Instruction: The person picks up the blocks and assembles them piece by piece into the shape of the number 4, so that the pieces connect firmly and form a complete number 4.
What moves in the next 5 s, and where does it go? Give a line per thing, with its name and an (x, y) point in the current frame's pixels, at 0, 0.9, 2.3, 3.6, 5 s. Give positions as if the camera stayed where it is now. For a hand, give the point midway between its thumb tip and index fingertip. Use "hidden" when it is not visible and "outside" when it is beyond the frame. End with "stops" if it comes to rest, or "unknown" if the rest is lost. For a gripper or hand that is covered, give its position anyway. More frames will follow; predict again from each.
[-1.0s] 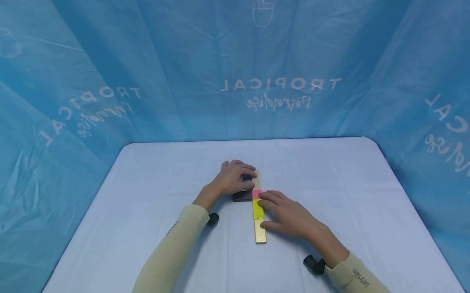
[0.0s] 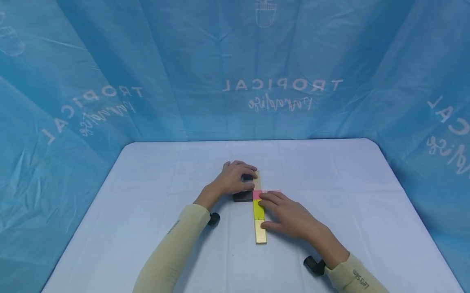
left hand: (251, 180) (243, 175) stops
right hand: (254, 214) (254, 213) (248, 213) (246, 212) (241, 209)

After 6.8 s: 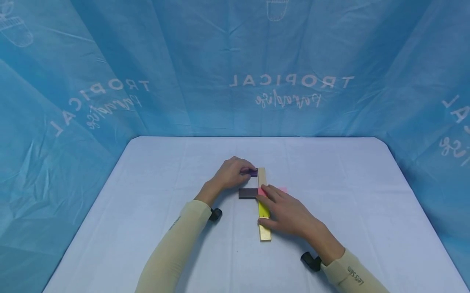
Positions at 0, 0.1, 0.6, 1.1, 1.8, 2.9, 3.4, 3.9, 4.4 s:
small purple square block: (253, 173) (253, 173) (253, 172) (254, 172) (251, 169) (236, 177) (234, 185) (234, 188) (233, 191)
left hand: (247, 173) (247, 173) (247, 171) (248, 171) (245, 170) (230, 178) (228, 184) (227, 187) (226, 190)

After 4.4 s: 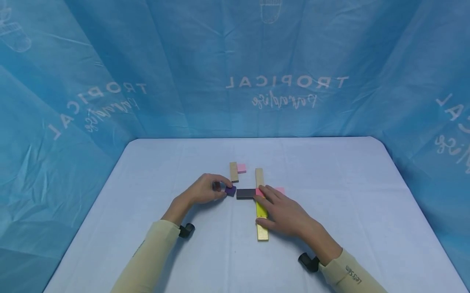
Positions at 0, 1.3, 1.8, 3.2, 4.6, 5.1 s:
left hand: (224, 191) (225, 193) (225, 194) (227, 172) stops

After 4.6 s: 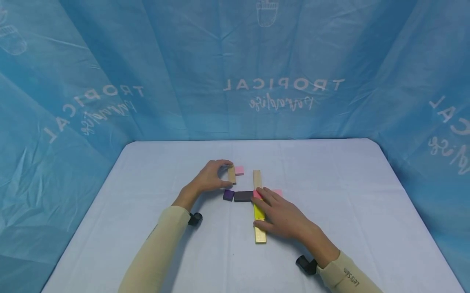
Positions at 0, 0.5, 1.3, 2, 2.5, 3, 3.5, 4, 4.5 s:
left hand: (228, 174) (227, 176) (227, 176) (226, 177) (227, 178) (228, 180) (228, 182) stops

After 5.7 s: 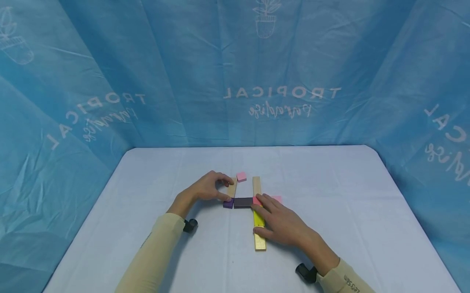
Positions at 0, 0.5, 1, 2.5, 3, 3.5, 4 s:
left hand: (228, 191) (228, 182) (234, 175) (237, 176) (234, 171) stops

